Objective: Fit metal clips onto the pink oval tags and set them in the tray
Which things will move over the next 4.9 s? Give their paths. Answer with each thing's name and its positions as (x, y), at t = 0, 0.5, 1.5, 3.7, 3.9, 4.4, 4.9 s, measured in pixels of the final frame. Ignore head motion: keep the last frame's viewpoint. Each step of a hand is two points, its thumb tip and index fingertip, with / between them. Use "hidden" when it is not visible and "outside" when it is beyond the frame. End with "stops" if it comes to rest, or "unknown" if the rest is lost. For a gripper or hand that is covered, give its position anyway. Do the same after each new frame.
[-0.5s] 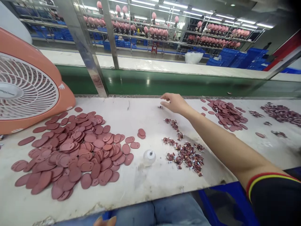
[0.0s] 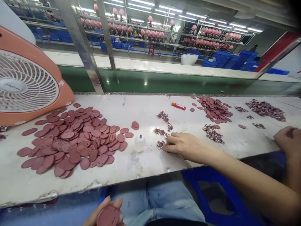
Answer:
pink oval tag: hidden hidden outside outside (128, 218) (120, 218) (119, 197)
small metal clip: (161, 145) (167, 162) (141, 223) outside (134, 220) (124, 212) (123, 204)
right hand: (171, 149)/(166, 150) (166, 166)/(162, 163) outside outside (141, 218)/outside (133, 215)/(117, 208) (127, 207)/(116, 206)

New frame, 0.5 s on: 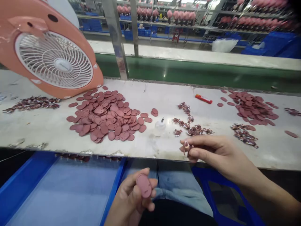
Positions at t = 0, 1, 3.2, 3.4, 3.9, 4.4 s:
pink oval tag: hidden (153, 195) (146, 193) (146, 183) (140, 181) (139, 166)
small metal clip: (187, 147) (158, 189) (153, 205) (152, 186) (143, 177) (141, 172)
right hand: (186, 149)/(181, 147) (161, 195)/(156, 197) (154, 204)/(148, 207) (157, 186)/(147, 188) (150, 182)/(139, 172) (145, 175)/(137, 171)

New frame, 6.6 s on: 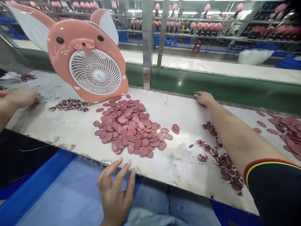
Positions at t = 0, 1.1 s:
left hand: (129, 169)/(128, 161) outside
right hand: (193, 94)/(195, 91) outside

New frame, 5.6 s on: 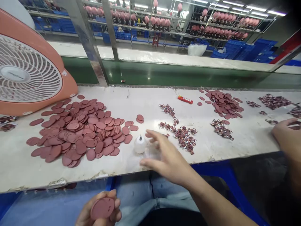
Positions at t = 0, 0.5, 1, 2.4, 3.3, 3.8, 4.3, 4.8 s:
pink oval tag: hidden hidden (127, 207) (140, 211) (136, 220) (136, 223) outside (136, 210)
small metal clip: hidden (164, 131) (163, 149) (146, 207) outside outside outside (143, 215)
right hand: (143, 155)/(148, 134) (166, 134)/(171, 135) (162, 149)/(164, 149) (151, 213)/(149, 224) outside unknown

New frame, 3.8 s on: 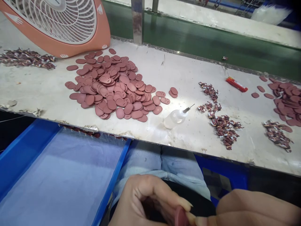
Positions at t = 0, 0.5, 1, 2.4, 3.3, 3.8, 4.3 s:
pink oval tag: (174, 192) (175, 195) (171, 179) (125, 146) (97, 138) hidden hidden
small metal clip: (186, 210) (189, 216) (180, 187) (119, 154) (94, 142) hidden hidden
small metal clip: hidden (131, 23) (131, 23) (131, 23) (131, 23) (131, 23) (178, 50)

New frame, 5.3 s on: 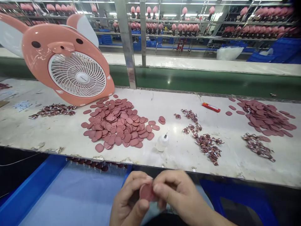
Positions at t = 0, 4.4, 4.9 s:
right hand: (159, 183)/(157, 186) (165, 151)/(168, 132) (226, 169)/(215, 162)

